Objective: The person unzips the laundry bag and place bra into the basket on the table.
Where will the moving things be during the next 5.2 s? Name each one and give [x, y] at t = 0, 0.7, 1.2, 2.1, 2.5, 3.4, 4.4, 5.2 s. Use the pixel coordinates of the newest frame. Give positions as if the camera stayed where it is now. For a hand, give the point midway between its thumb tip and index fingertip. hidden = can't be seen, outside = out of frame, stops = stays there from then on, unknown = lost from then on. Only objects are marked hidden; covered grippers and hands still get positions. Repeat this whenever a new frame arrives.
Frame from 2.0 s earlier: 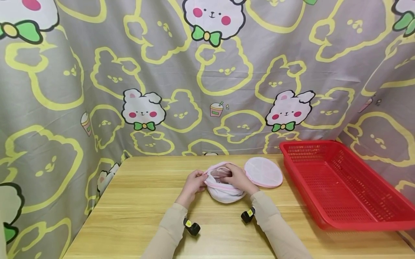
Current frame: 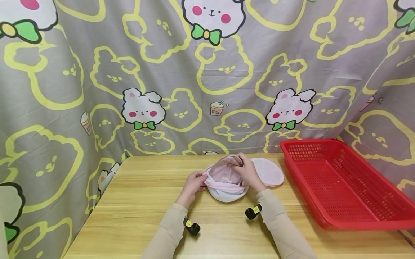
pink bra: [226, 171] [227, 169] [227, 165] [226, 158] [226, 154] [227, 147] [228, 140] [231, 134]
right hand: [234, 166] [236, 162] [236, 158] [233, 150] [233, 146] [235, 139] [236, 132] [241, 126]

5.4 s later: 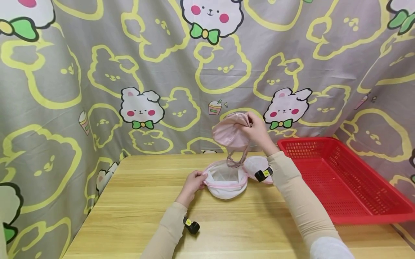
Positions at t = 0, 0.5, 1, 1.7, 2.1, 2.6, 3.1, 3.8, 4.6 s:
pink bra: [231, 132] [239, 129] [248, 128] [256, 126] [264, 125] [273, 123] [282, 122] [299, 122] [305, 130]
right hand: [241, 124] [250, 121] [257, 120] [268, 118] [275, 117] [285, 116] [296, 114] [313, 114] [318, 123]

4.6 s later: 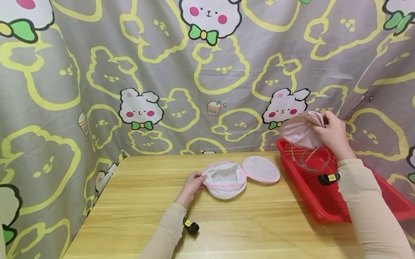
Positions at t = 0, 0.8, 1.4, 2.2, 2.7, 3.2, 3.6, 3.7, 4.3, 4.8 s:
pink bra: [303, 130] [307, 139] [310, 145] [312, 153] [311, 159] [313, 162] [312, 164] stops
right hand: [316, 123] [319, 132] [323, 139] [322, 146] [321, 152] [322, 155] stops

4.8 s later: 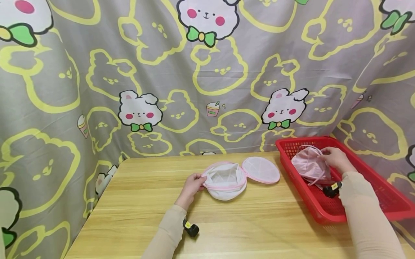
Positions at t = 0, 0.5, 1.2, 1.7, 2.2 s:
left hand: [206, 180] [206, 179] [206, 179] [206, 178] [200, 171]
right hand: [323, 156] [323, 155] [327, 148] [327, 142] [315, 134]

